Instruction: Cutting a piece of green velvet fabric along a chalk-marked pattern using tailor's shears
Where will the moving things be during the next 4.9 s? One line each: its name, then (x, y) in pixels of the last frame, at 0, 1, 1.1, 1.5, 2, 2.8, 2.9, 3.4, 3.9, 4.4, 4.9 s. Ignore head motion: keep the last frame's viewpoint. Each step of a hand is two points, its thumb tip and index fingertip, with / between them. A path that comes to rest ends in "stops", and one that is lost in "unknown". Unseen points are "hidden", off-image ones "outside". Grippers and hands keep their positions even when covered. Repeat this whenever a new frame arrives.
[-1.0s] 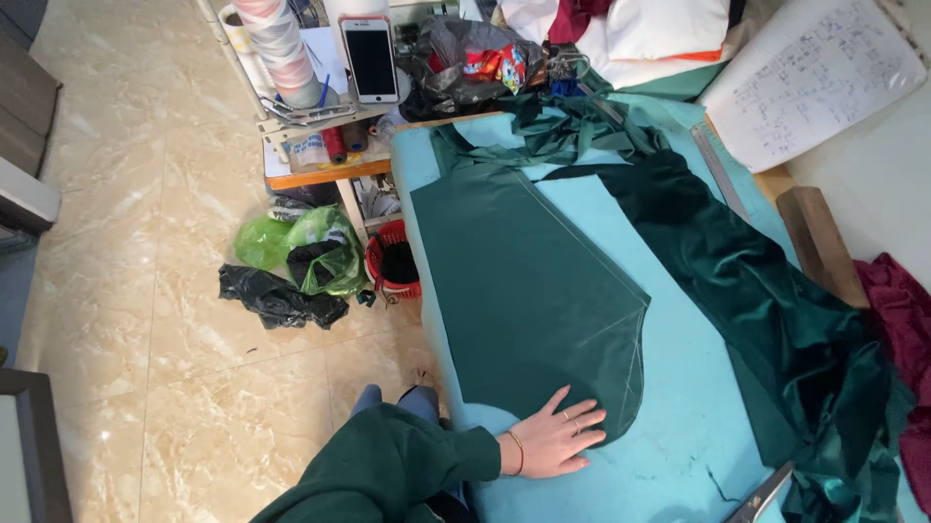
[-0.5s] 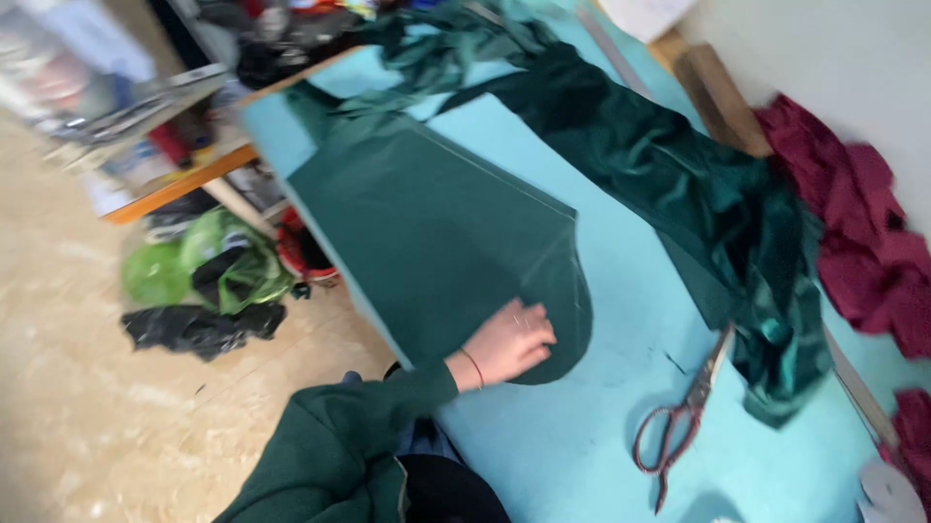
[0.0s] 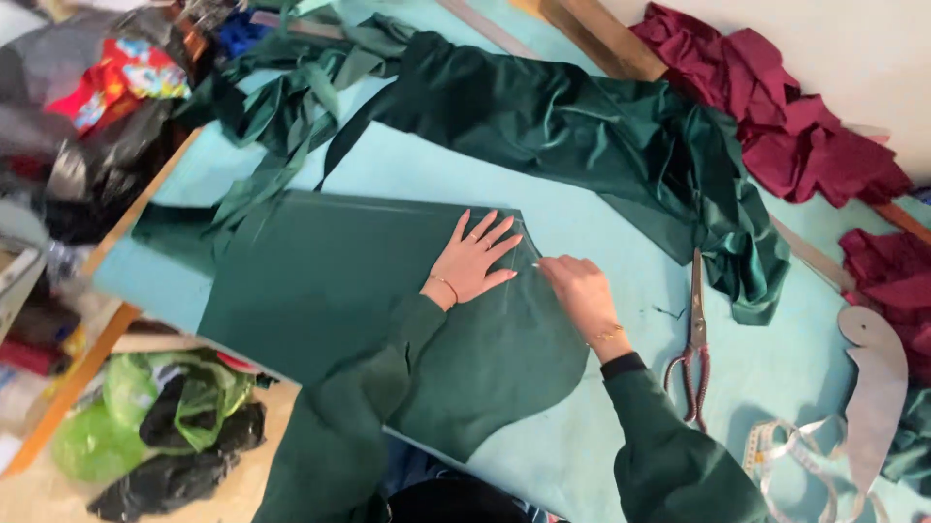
white tailor's chalk: (537, 264) (578, 320) (602, 327) (517, 318) (505, 305) (623, 402) stops
tailor's shears with red handles: (697, 337) (697, 337) (697, 337) (697, 337) (697, 337) (697, 337) (697, 337) (704, 368) (618, 469) (608, 448) (603, 442)
left hand: (517, 274)/(520, 237) (515, 236)/(509, 209) (517, 240)/(508, 232) (461, 345)/(488, 324) (469, 345)/(487, 327) (582, 366)/(588, 328) (581, 387)/(588, 346) (563, 374)/(571, 371) (572, 370)/(574, 373) (570, 371)/(572, 371) (572, 370)/(586, 355)
right hand: (545, 269)/(542, 267) (573, 319)/(571, 311) (595, 330)/(594, 319) (530, 330)/(521, 320) (516, 313)/(514, 319) (623, 406)/(623, 392) (649, 399)/(656, 384) (692, 429)/(720, 407) (624, 499)/(600, 467) (603, 462)/(584, 432) (599, 457)/(573, 447)

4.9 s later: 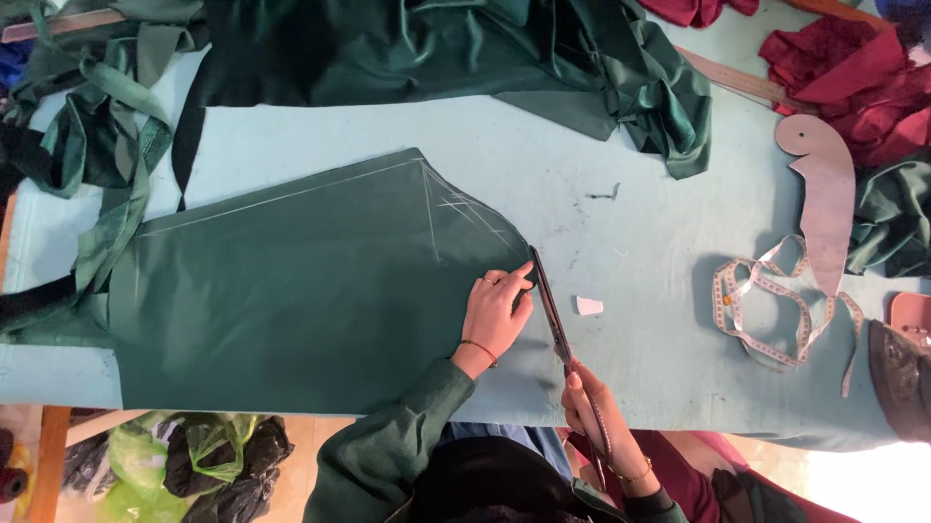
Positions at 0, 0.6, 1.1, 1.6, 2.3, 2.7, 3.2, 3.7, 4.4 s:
white tailor's chalk: (589, 305) (589, 305) (590, 309) (593, 306) (575, 272) (551, 270) (571, 257) (589, 244) (588, 242)
tailor's shears with red handles: (566, 357) (677, 286) stops
left hand: (524, 294)/(533, 274) (534, 289)/(524, 288) (529, 276)/(523, 281) (526, 273)/(525, 279) (528, 269)/(526, 275) (521, 270)/(524, 277) (521, 270)/(522, 273) (525, 271)/(521, 271) (432, 416)/(407, 394)
right hand: (569, 371)/(545, 368) (670, 328)/(697, 292) (592, 321)/(605, 298) (584, 315)/(594, 305) (568, 279)/(576, 272) (557, 271)/(555, 269) (541, 264)/(545, 270) (585, 251)/(580, 242) (496, 404)/(482, 387)

